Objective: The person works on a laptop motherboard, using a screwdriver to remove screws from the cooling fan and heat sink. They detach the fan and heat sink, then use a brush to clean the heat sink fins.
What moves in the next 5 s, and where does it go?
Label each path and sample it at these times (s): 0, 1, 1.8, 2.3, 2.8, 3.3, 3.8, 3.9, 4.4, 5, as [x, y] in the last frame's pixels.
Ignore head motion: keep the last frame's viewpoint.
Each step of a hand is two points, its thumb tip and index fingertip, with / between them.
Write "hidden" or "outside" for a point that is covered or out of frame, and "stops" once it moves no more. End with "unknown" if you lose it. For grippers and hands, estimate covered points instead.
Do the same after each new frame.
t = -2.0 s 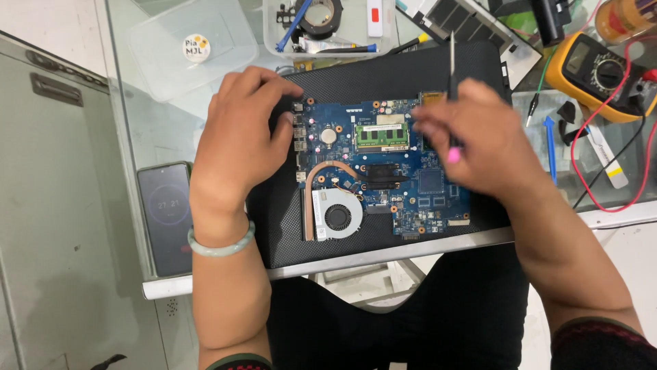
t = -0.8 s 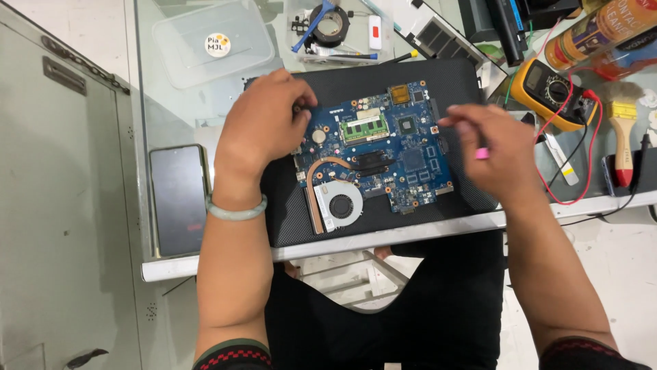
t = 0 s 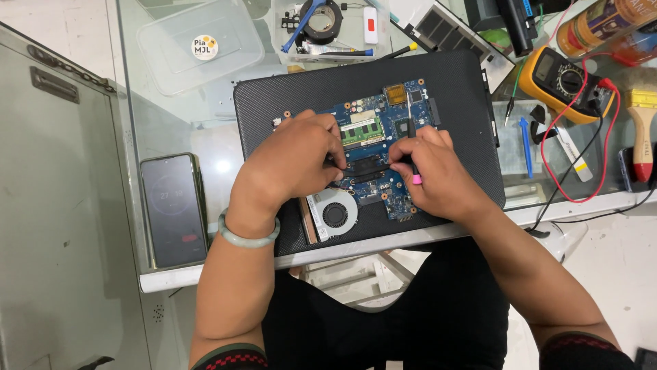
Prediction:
copper heat sink with pipe and fins: [344, 171] [344, 170] [330, 116] [373, 24] [366, 35] [362, 42] [367, 114] [363, 119] [355, 102] [349, 98]
black screwdriver with pink cap: [413, 139] [420, 136] [428, 74] [509, 19] [513, 20] [501, 22] [482, 33] [482, 35] [490, 24] [476, 36]
left hand: [336, 173]/[339, 169] [335, 176]/[335, 169] [337, 111]/[343, 95] [327, 82]/[335, 62] [337, 99]/[330, 76] [332, 104]/[329, 84] [334, 77]/[341, 78] [328, 74]/[336, 76] [310, 69]/[319, 49] [314, 65]/[291, 69]
right hand: [393, 163]/[392, 157] [397, 158]/[406, 168] [391, 117]/[412, 91] [445, 60]/[483, 47] [461, 66]/[482, 49] [457, 59]/[466, 53] [447, 61]/[456, 49] [446, 64]/[456, 52] [439, 62]/[456, 46] [428, 73]/[442, 51]

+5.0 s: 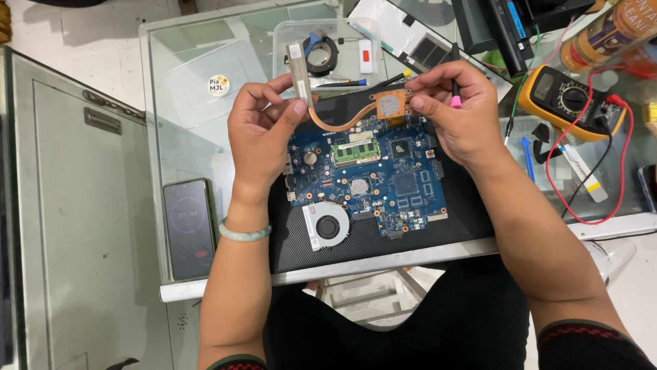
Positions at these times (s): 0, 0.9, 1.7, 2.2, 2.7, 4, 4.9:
copper heat sink with pipe and fins: [343, 125] [336, 133] [338, 136] [338, 143] [338, 142] [345, 144] [339, 139]
black screwdriver with pink cap: [455, 67] [446, 73] [451, 72] [447, 72] [447, 76] [459, 66] [448, 101]
left hand: [300, 103]/[280, 107] [285, 101]/[275, 94] [293, 103]/[282, 84] [288, 109]/[294, 78] [294, 108]/[299, 79] [290, 112]/[299, 82] [291, 105]/[298, 79]
right hand: [412, 102]/[424, 81] [405, 120]/[416, 102] [414, 124]/[426, 100] [410, 117]/[420, 101] [412, 129]/[422, 108] [418, 108]/[431, 96] [405, 119]/[419, 106]

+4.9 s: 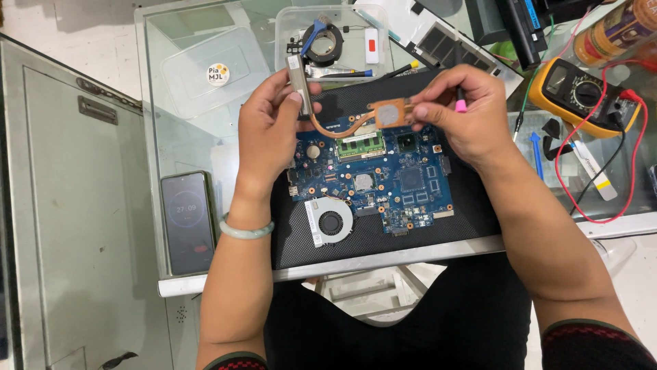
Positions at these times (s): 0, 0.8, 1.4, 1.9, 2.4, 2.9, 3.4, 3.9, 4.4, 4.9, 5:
copper heat sink with pipe and fins: [345, 133] [341, 141] [280, 111] [289, 118] [290, 124] [302, 122] [330, 154] [347, 117] [360, 156] [357, 158] [352, 159]
black screwdriver with pink cap: [460, 95] [450, 71] [443, 62] [420, 91] [431, 65] hidden hidden hidden hidden hidden hidden
small blue brush: [310, 39] [310, 39] [310, 39] [310, 39] [310, 39] [292, 62] [363, 20] [289, 138] [345, 111] [343, 141] [347, 113]
left hand: [295, 96]/[302, 69] [281, 91]/[307, 74] [216, 74]/[244, 54] [222, 74]/[253, 56] [225, 70]/[259, 58] [237, 70]/[271, 57] [283, 88]/[315, 91] [286, 94]/[309, 71] [315, 108]/[337, 95] stops
right hand: [414, 112]/[429, 99] [411, 118]/[424, 104] [438, 79]/[442, 42] [423, 86]/[428, 84] [448, 61]/[440, 56] [327, 44]/[297, 41] [378, 22]/[381, 9] [335, 147]/[326, 144] [359, 119]/[355, 113] [361, 133]/[359, 128] [365, 120]/[362, 115]

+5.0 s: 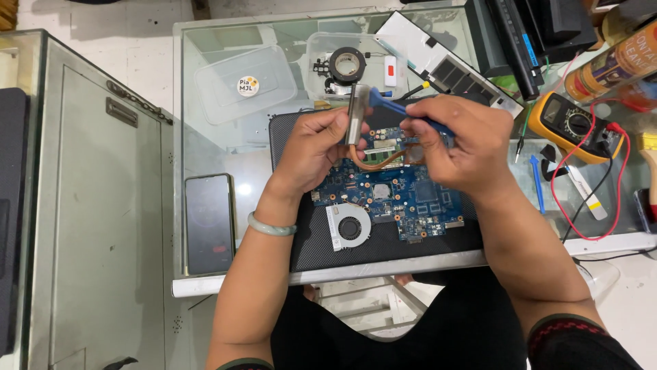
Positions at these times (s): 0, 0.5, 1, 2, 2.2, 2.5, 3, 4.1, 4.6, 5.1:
copper heat sink with pipe and fins: [378, 165] [374, 166] [354, 135] [377, 173] [377, 172] [376, 171] [374, 169] [377, 176] [376, 175] [365, 168]
small blue brush: [408, 112] [395, 140] [394, 165] [408, 146] [409, 144] [431, 117] [406, 145] [404, 145] [411, 128] [391, 149]
left hand: [347, 115]/[366, 111] [346, 116]/[364, 111] [344, 115]/[363, 109] [354, 122]/[371, 123] [355, 122]/[373, 125] [350, 120]/[368, 125] [352, 117]/[368, 119] [355, 125]/[371, 127] [354, 125]/[371, 129] [347, 118]/[366, 123]
right hand: [408, 125]/[403, 121] [399, 140]/[389, 145] [372, 159]/[369, 163] [388, 132]/[385, 138] [387, 137]/[381, 142] [397, 124]/[395, 127] [385, 136]/[384, 141] [390, 134]/[383, 144] [391, 119]/[387, 128] [373, 143]/[372, 149]

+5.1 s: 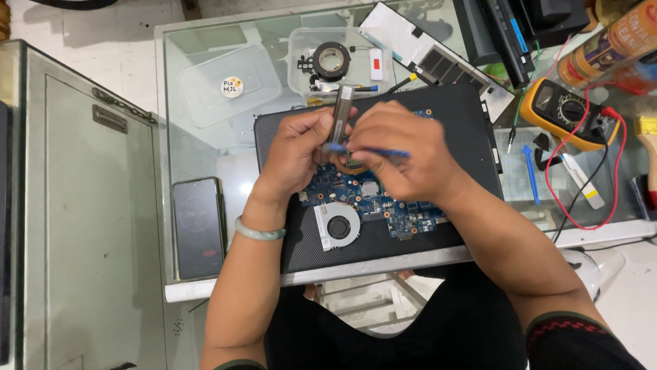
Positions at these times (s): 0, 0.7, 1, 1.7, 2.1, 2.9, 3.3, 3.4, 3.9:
copper heat sink with pipe and fins: [351, 168] [361, 176] [359, 175] [340, 125] [337, 123] [392, 85] [353, 113] [351, 113] [305, 98]
small blue brush: [364, 150] [390, 130] [383, 141] [369, 130] [362, 134] [453, 86] [408, 106] [405, 110] [418, 109]
left hand: [330, 118]/[350, 121] [335, 124]/[356, 132] [334, 123]/[353, 133] [305, 109]/[319, 89] [316, 118]/[326, 94] [384, 177]/[400, 168] [347, 115]/[359, 105] [339, 111]/[354, 106] [279, 88]/[302, 100]
right hand: [350, 144]/[350, 149] [371, 127]/[372, 127] [367, 132]/[368, 130] [341, 142]/[345, 135] [339, 138]/[345, 148] [410, 76]/[437, 91] [376, 102]/[398, 116] [370, 107]/[393, 118] [411, 106]/[402, 89]

